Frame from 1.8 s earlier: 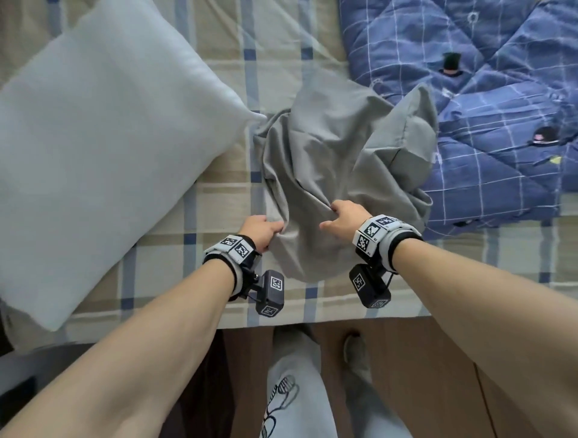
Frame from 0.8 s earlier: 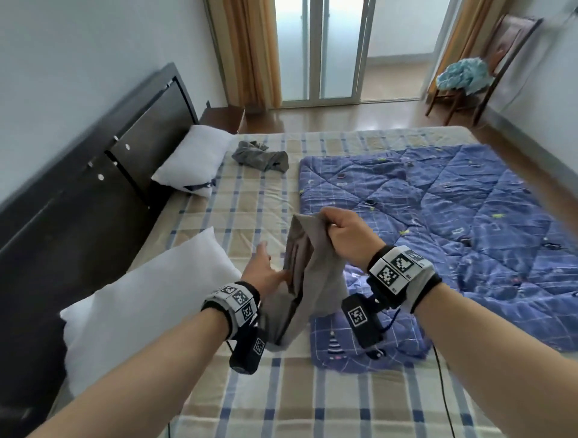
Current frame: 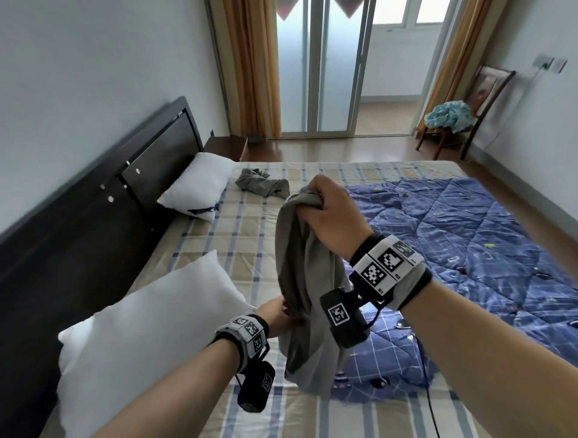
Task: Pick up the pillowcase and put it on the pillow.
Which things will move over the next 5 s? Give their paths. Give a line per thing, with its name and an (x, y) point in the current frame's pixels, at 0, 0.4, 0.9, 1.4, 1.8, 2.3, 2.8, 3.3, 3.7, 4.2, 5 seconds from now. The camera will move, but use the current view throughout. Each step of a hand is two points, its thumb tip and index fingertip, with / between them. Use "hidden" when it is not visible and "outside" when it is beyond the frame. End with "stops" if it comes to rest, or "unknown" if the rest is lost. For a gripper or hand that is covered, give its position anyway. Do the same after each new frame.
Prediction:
gray pillowcase: (309, 289) (297, 305) (293, 292) (287, 312) (261, 322) (232, 308) (168, 314) (119, 362) (5, 421) (18, 404) (41, 386)
left hand: (303, 317)/(301, 313) (265, 315)/(262, 315) (270, 346)/(268, 353) (263, 290)/(254, 305) (201, 304)/(200, 309) (145, 264)/(150, 269) (80, 251)/(80, 271) outside outside outside (10, 383)/(22, 394)
right hand: (299, 207)/(309, 204) (297, 187)/(302, 200) (296, 178)/(300, 193) (301, 221)/(307, 234) (300, 252)/(304, 248) (284, 259)/(279, 257) (256, 271)/(252, 272) (207, 302)/(217, 300) (33, 339)/(46, 331) (92, 332)/(100, 332) (141, 346)/(138, 319)

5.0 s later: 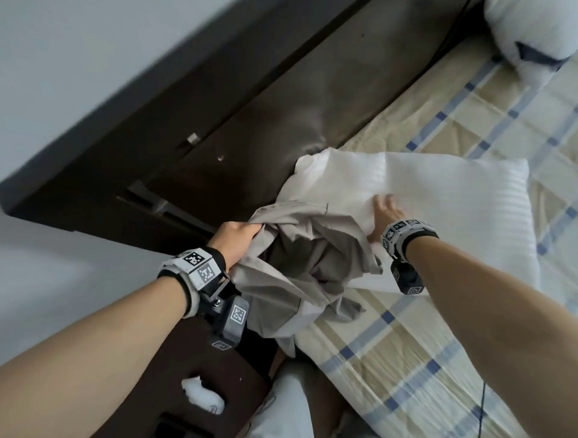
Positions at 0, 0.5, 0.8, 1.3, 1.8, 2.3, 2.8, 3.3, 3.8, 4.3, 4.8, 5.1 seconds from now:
gray pillowcase: (300, 266) (327, 294) (365, 315) (560, 409) (475, 304) (442, 297) (498, 347) (518, 395) (537, 429) outside outside outside
plain white pillow: (415, 217) (446, 248) (552, 384) outside outside outside outside outside outside outside outside outside
left hand: (264, 223)/(266, 235) (304, 227)/(299, 244) (392, 182)/(355, 203) outside (560, 321)/(514, 320) (465, 339)/(451, 335) (561, 306)/(498, 305) outside/(553, 286) outside outside outside outside
right hand: (369, 243)/(377, 199) (447, 260)/(451, 257) outside outside outside (572, 387)/outside outside outside outside outside outside outside

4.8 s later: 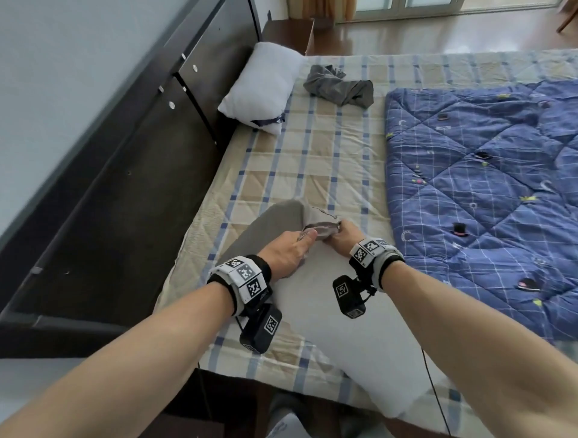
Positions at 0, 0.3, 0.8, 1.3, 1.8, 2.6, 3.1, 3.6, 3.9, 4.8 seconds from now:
gray pillowcase: (275, 228) (283, 224) (279, 215) (293, 253) (287, 247) (316, 232) (314, 239) (318, 242) (314, 240) (287, 198)
plain white pillow: (348, 316) (350, 311) (363, 324) (363, 356) (344, 349) (356, 317) (356, 309) (359, 303) (352, 302) (296, 309)
left hand: (315, 230)/(308, 252) (313, 250)/(318, 257) (310, 246)/(299, 236) (336, 295)/(319, 301) (302, 279)/(298, 283) (318, 275)/(312, 278) (297, 290)/(297, 284) (292, 286)/(285, 277) (287, 283)/(288, 286) (284, 249)/(281, 251)
right hand: (313, 237)/(314, 233) (332, 225)/(328, 219) (302, 241)/(307, 244) (326, 266)/(329, 277) (311, 269)/(322, 271) (354, 284)/(371, 288) (316, 302)/(332, 273) (308, 295)/(319, 276) (311, 281)/(314, 282) (313, 241)/(311, 246)

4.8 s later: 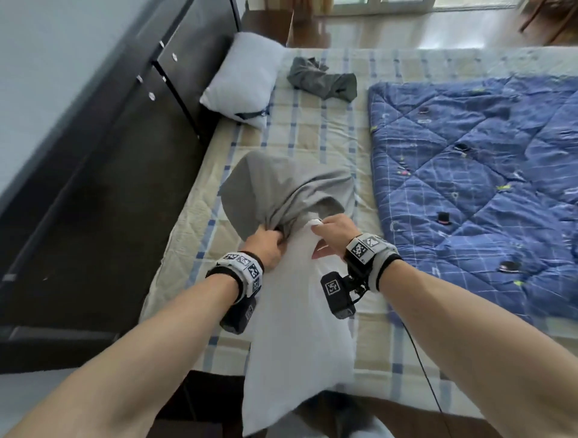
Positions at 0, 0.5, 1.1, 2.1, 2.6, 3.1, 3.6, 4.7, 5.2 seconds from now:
gray pillowcase: (282, 191) (246, 248) (234, 246) (223, 262) (225, 266) (230, 261) (233, 244) (245, 227) (206, 203)
plain white pillow: (298, 303) (322, 353) (287, 344) (257, 334) (259, 331) (269, 325) (273, 298) (320, 315) (308, 247)
left hand: (282, 243)/(279, 245) (287, 338)/(274, 340) (267, 308)/(258, 308) (267, 324)/(288, 305) (273, 294)/(275, 295) (293, 333)/(302, 299) (266, 266)/(265, 264) (283, 265)/(296, 256) (246, 201)/(247, 202)
right hand: (313, 233)/(312, 238) (296, 260)/(292, 259) (280, 284)/(290, 288) (290, 275)/(293, 267) (299, 280)/(300, 285) (304, 284)/(308, 291) (305, 273)/(302, 278) (310, 241)/(311, 246) (331, 199)/(365, 178)

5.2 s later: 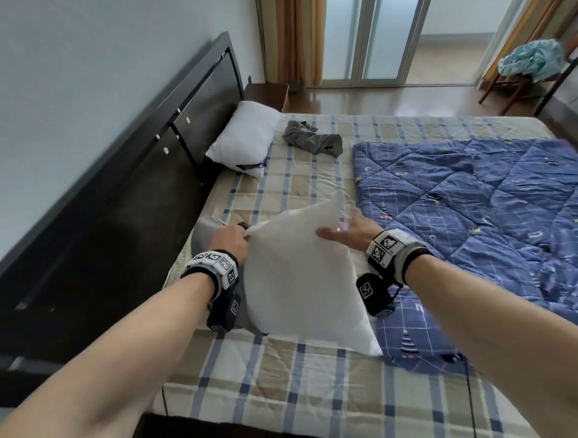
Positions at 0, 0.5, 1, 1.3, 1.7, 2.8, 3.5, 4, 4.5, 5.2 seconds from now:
gray pillowcase: (210, 239) (189, 242) (200, 217) (207, 220) (229, 224) (225, 231) (256, 246) (235, 252) (269, 250) (297, 246)
plain white pillow: (298, 275) (276, 273) (259, 286) (255, 304) (231, 327) (215, 320) (222, 312) (191, 277) (230, 243) (261, 225)
left hand: (246, 236)/(246, 237) (232, 229)/(231, 245) (267, 221)/(254, 235) (232, 249)/(233, 246) (218, 252)/(226, 249) (179, 244)/(179, 245) (201, 221)/(186, 214) (231, 305)/(216, 301) (243, 275)/(242, 274) (248, 243)/(256, 243)
right hand: (316, 234)/(345, 218) (290, 258)/(291, 251) (254, 252)/(253, 239) (242, 282)/(250, 271) (240, 293)/(238, 271) (283, 317)/(278, 314) (267, 284)/(267, 296) (244, 286)/(241, 297) (260, 303)/(270, 291) (272, 288)/(281, 277)

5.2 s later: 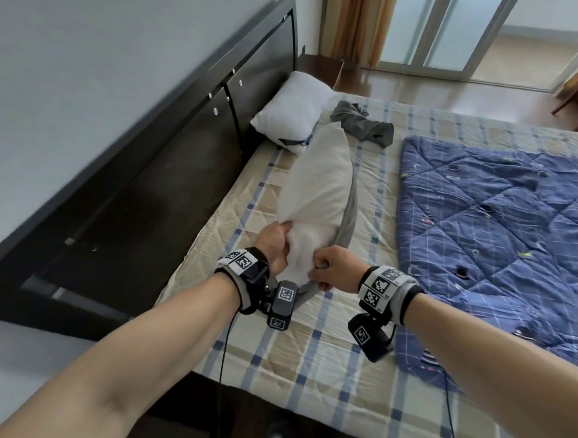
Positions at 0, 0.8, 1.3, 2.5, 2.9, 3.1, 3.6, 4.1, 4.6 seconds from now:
gray pillowcase: (343, 237) (307, 298) (302, 253) (286, 260) (294, 285) (285, 282) (279, 248) (271, 246) (268, 244)
plain white pillow: (314, 208) (338, 236) (351, 239) (329, 255) (321, 270) (312, 271) (276, 291) (267, 294) (269, 304)
left hand: (296, 224)/(303, 226) (294, 256)/(299, 253) (318, 286)/(317, 276) (272, 270)/(276, 257) (263, 249)/(273, 249) (242, 233)/(257, 233) (244, 235)/(261, 239) (228, 241)/(248, 242) (237, 241)/(253, 242)
right hand: (314, 275)/(328, 267) (346, 275)/(345, 269) (351, 280)/(337, 241) (316, 285)/(306, 287) (348, 265)/(352, 253) (357, 276)/(381, 257) (303, 312)/(306, 311) (292, 303)/(297, 285) (283, 291)/(286, 287)

